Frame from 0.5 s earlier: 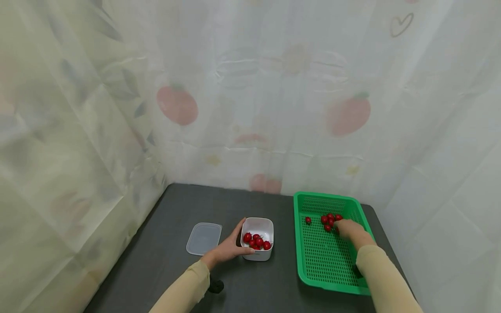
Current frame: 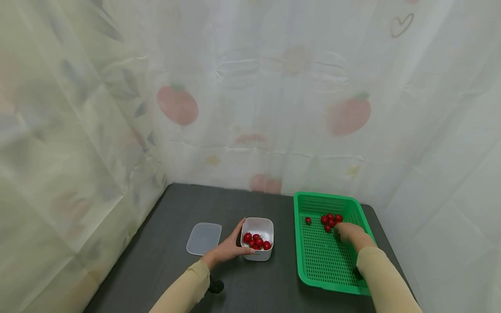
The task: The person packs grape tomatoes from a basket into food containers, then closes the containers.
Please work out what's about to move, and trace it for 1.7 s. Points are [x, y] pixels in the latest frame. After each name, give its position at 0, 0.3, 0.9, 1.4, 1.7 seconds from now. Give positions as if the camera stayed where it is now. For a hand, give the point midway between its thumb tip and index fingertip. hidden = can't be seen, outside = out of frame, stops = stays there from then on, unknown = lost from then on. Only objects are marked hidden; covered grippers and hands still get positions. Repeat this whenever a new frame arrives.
red grape tomato: hidden [339, 237] [340, 240] [334, 231] [324, 223]

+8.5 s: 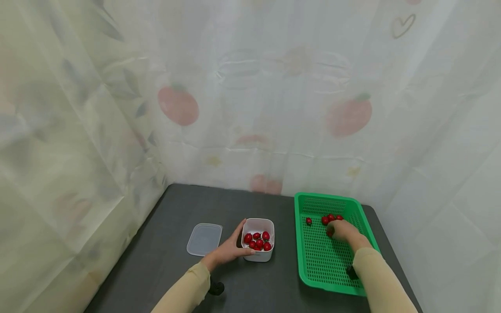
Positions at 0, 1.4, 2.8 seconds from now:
red grape tomato: [330, 233] [331, 238] [316, 219]
right hand: [326, 235] [329, 240] [311, 220]

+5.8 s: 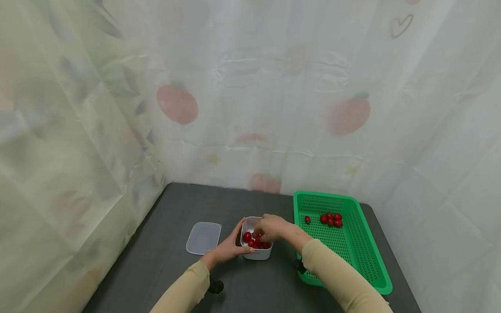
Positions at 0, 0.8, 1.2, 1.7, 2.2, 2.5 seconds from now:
right hand: [253, 240] [260, 222] [282, 211] [298, 211] [304, 212] [306, 214]

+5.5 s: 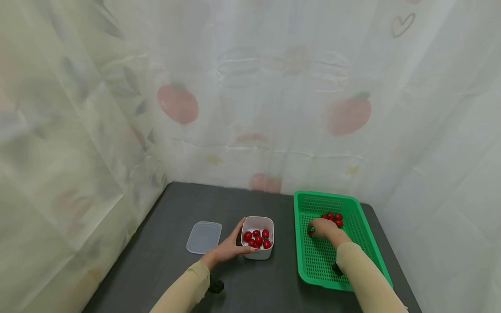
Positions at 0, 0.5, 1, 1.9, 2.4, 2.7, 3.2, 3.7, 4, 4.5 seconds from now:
red grape tomato: [311, 234] [312, 235] [313, 231] [307, 210] [292, 212] [285, 214] [273, 219] [261, 224] [256, 228] [252, 234]
right hand: [305, 235] [307, 236] [308, 233] [301, 212] [286, 214] [279, 216] [267, 220] [255, 226] [250, 231] [247, 234]

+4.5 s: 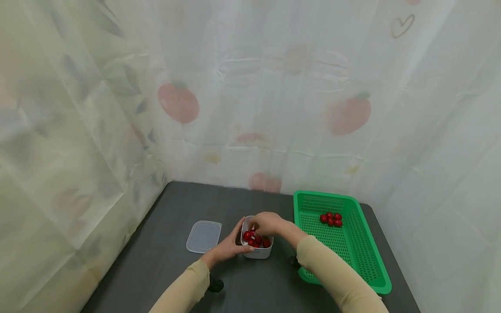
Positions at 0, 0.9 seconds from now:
red grape tomato: [252, 233] [246, 242]

